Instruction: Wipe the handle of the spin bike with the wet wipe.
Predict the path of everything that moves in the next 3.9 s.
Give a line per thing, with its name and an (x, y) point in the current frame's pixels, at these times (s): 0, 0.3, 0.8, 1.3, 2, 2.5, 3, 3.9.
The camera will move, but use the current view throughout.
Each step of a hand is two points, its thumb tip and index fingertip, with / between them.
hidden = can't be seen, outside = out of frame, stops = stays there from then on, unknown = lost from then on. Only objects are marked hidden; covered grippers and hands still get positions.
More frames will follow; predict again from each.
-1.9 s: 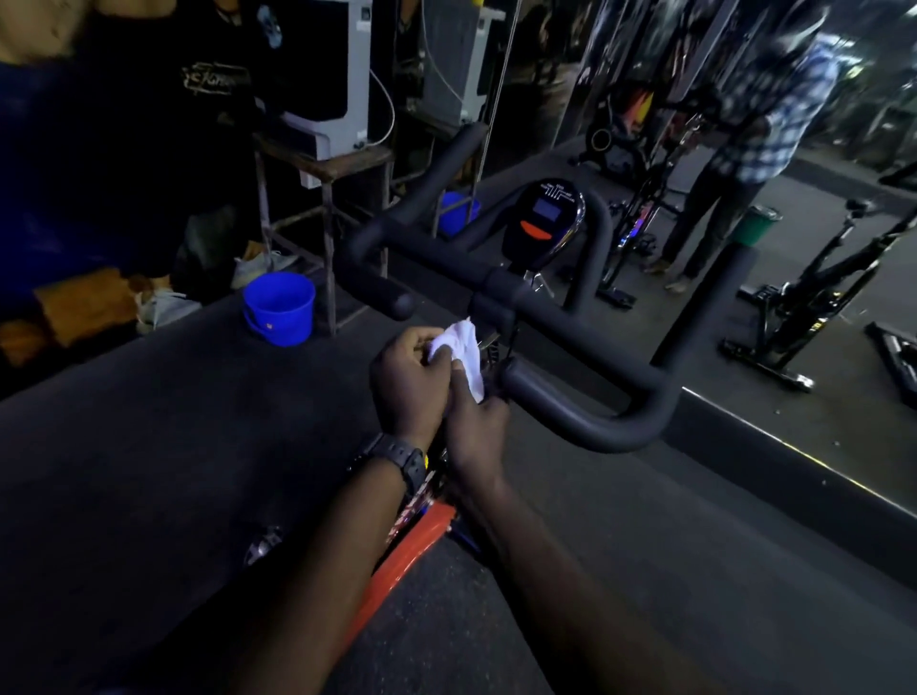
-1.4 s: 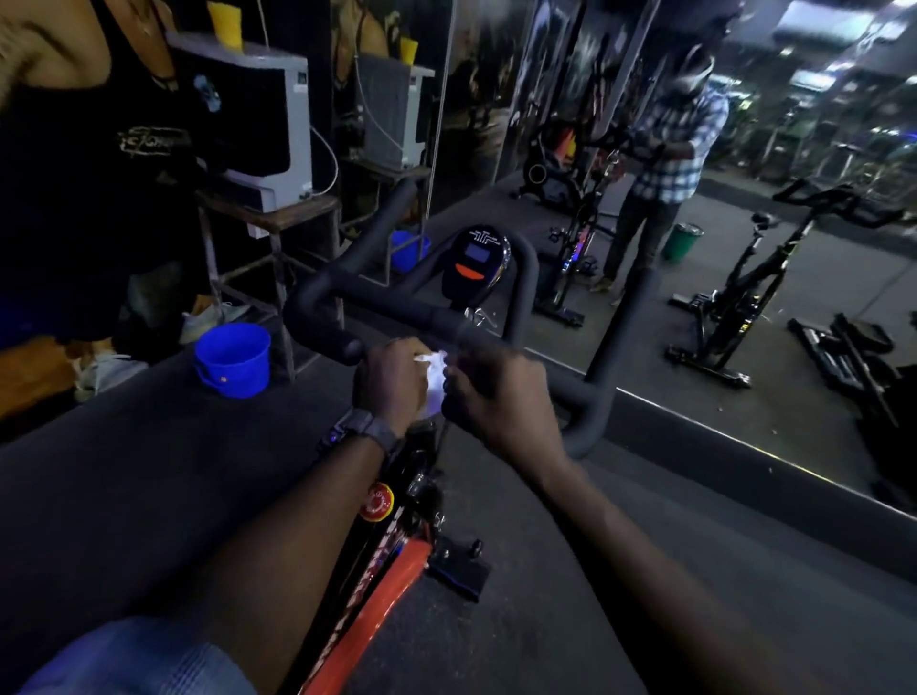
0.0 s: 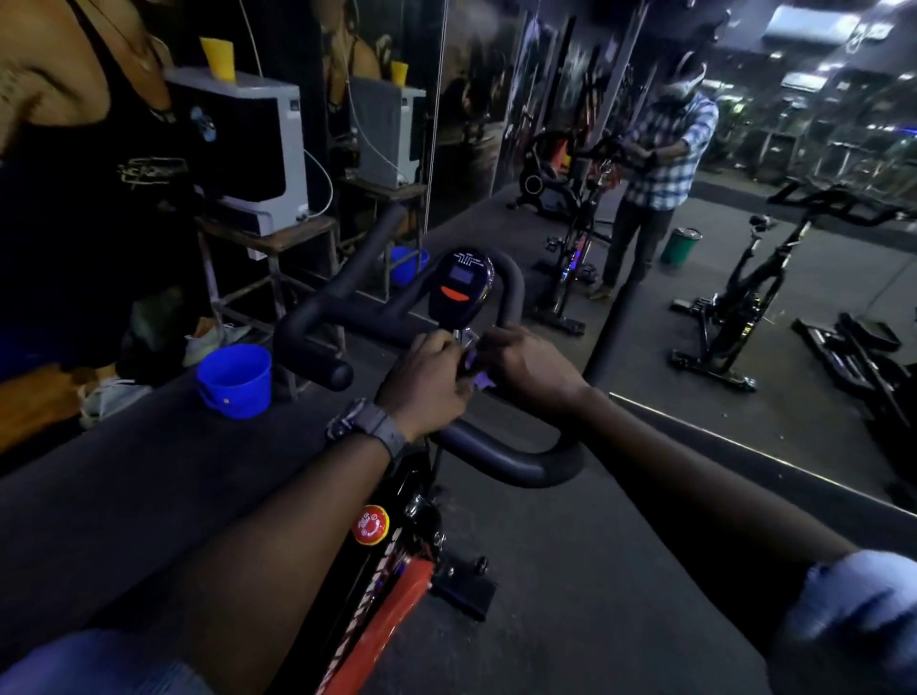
white wet wipe: (477, 370) (491, 374) (486, 401) (499, 323) (507, 266) (538, 408) (566, 390) (593, 403)
left hand: (469, 384)/(462, 360) (476, 380)/(479, 350) (474, 380)/(486, 345) (488, 363)/(484, 349) (496, 350)/(484, 348) (497, 401)/(490, 372) (554, 405)/(549, 385) (542, 386)/(572, 378)
right hand: (483, 378)/(475, 369) (482, 391)/(484, 376) (500, 398)/(498, 396) (502, 345)/(499, 338) (516, 259)/(515, 263) (557, 404)/(546, 401) (559, 414)/(567, 401) (620, 431)/(631, 421)

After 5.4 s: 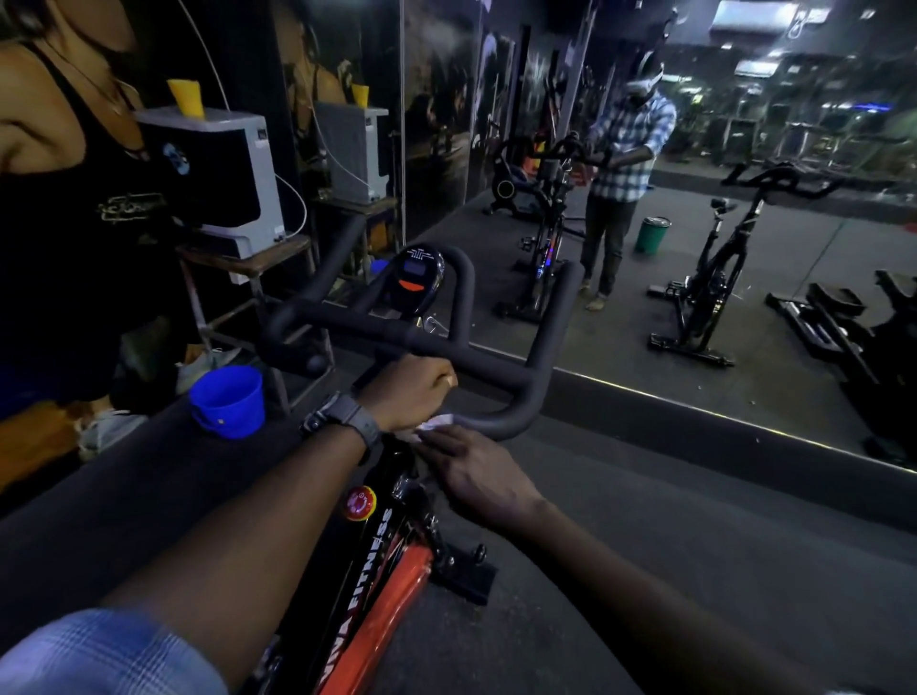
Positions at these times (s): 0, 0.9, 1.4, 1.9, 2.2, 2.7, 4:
white wet wipe: (434, 423) (534, 360) (553, 286) (566, 255) (561, 238) (569, 321) (530, 361)
left hand: (445, 380)/(447, 389) (520, 383)/(514, 366) (549, 343)/(539, 314) (568, 308)/(560, 291) (578, 289)/(569, 273) (586, 266)/(572, 263) (555, 366)/(521, 354)
right hand: (431, 463)/(417, 440) (535, 386)/(541, 363) (563, 291)/(562, 286) (576, 270)/(576, 275) (577, 251)/(572, 257) (550, 296)/(551, 293) (531, 364)/(528, 365)

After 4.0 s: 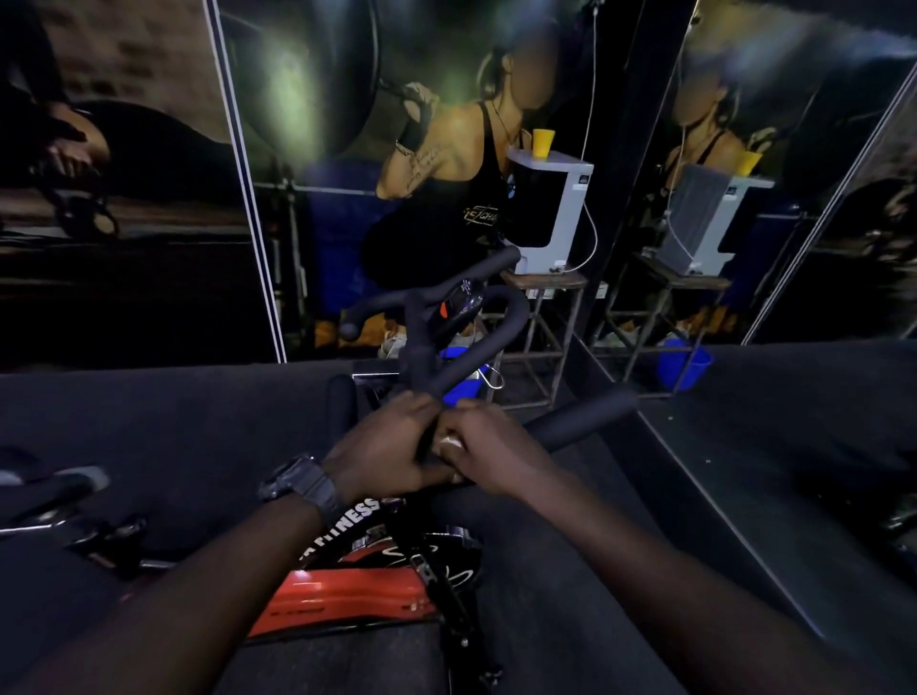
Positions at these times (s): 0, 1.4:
white wet wipe: (450, 443) (531, 309)
left hand: (462, 470)/(449, 430) (533, 325)/(516, 309)
right hand: (445, 446)/(444, 445) (521, 299)/(513, 297)

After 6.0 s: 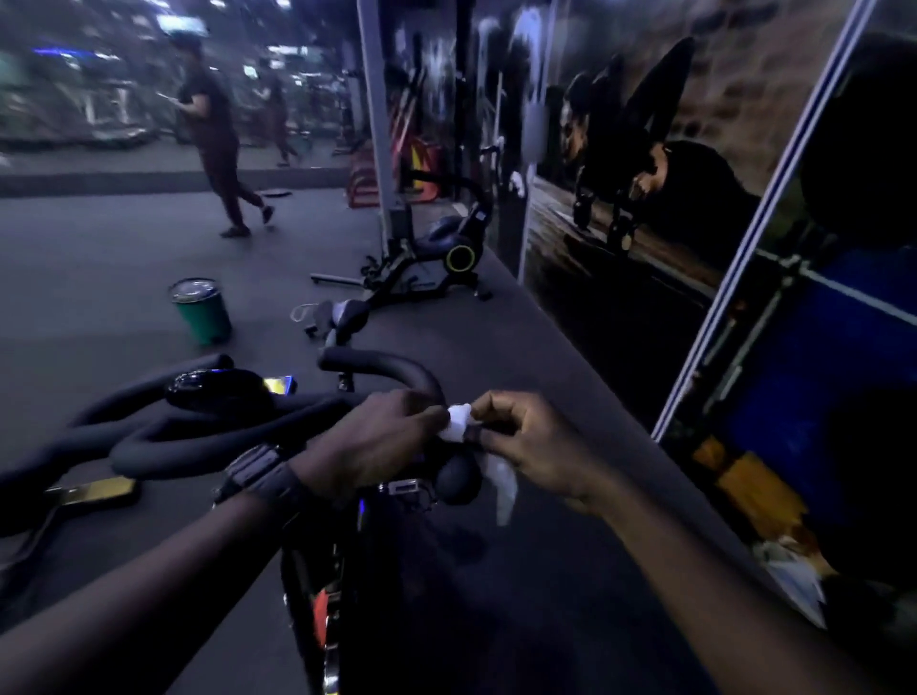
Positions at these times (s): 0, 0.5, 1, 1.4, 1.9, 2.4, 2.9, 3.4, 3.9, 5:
white wet wipe: (470, 434) (449, 428) (411, 392) (399, 374) (358, 351) (354, 352) (349, 344) (332, 346) (328, 344) (415, 422)
left hand: (454, 413)/(443, 439) (420, 413)/(411, 424) (400, 404)/(390, 388) (414, 373)/(383, 392) (402, 377)/(367, 394) (406, 373)/(364, 391) (401, 377)/(361, 392) (399, 366)/(344, 393) (396, 380)/(331, 382) (428, 383)/(415, 457)
right hand: (464, 433)/(458, 429) (450, 422)/(452, 421) (417, 378)/(423, 379) (401, 359)/(405, 365) (361, 366)/(355, 348) (357, 376)/(351, 366) (347, 375)/(342, 374) (328, 367)/(339, 363) (324, 366)/(341, 355) (454, 443)/(427, 441)

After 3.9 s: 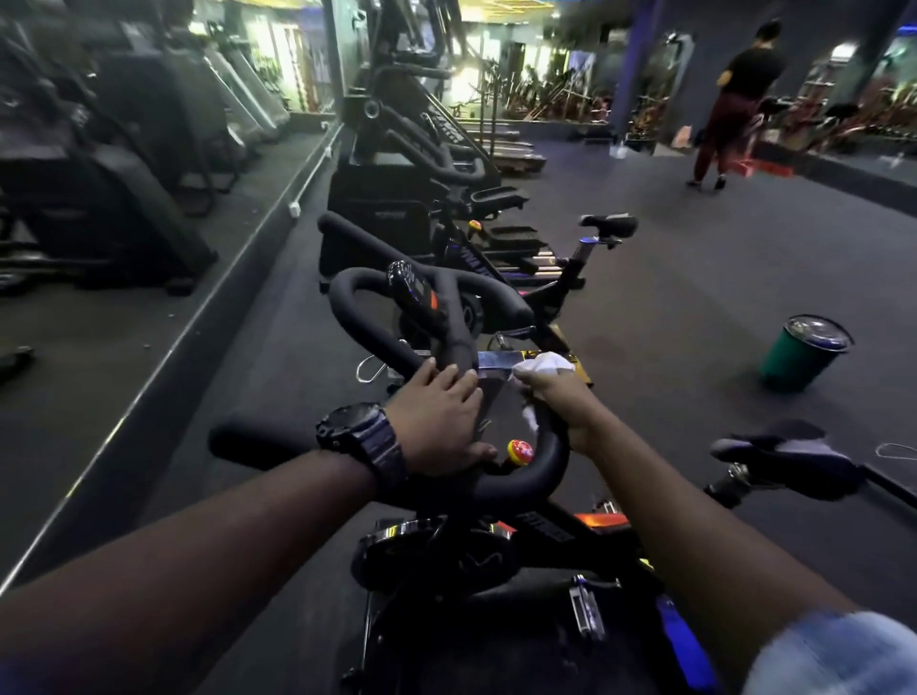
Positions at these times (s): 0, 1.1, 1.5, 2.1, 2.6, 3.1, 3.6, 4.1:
white wet wipe: (542, 370) (375, 438) (458, 414) (458, 348) (496, 352) (455, 322) (404, 284) (425, 294)
left hand: (495, 446)/(480, 380) (339, 396)/(306, 422) (481, 409)/(463, 414) (474, 383)/(473, 371) (482, 380)/(475, 351) (475, 364)/(473, 354) (475, 348)/(454, 346) (459, 309)/(448, 314)
right hand: (515, 377)/(532, 387) (346, 484)/(323, 433) (488, 424)/(470, 430) (471, 353)/(452, 340) (517, 342)/(507, 338) (491, 342)/(484, 326) (412, 291)/(399, 276) (431, 297)/(418, 283)

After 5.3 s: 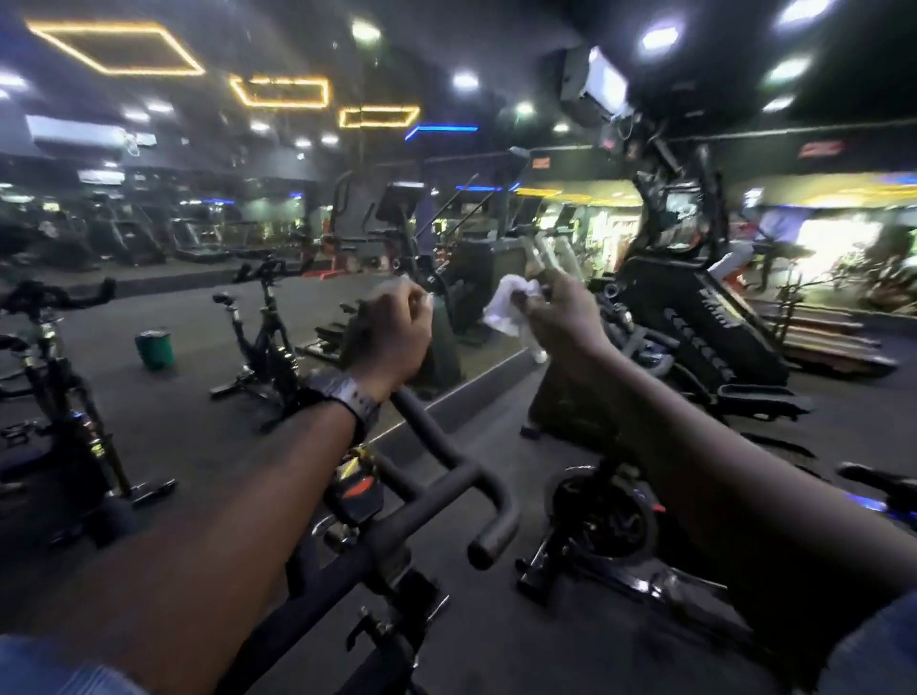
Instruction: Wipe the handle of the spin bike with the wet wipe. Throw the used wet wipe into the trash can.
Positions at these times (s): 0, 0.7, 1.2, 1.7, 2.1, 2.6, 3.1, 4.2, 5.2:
white wet wipe: (510, 305) outside hidden hidden hidden outside outside outside outside
left hand: (426, 297)/(423, 305) outside unknown
right hand: (521, 292)/(527, 294) outside unknown

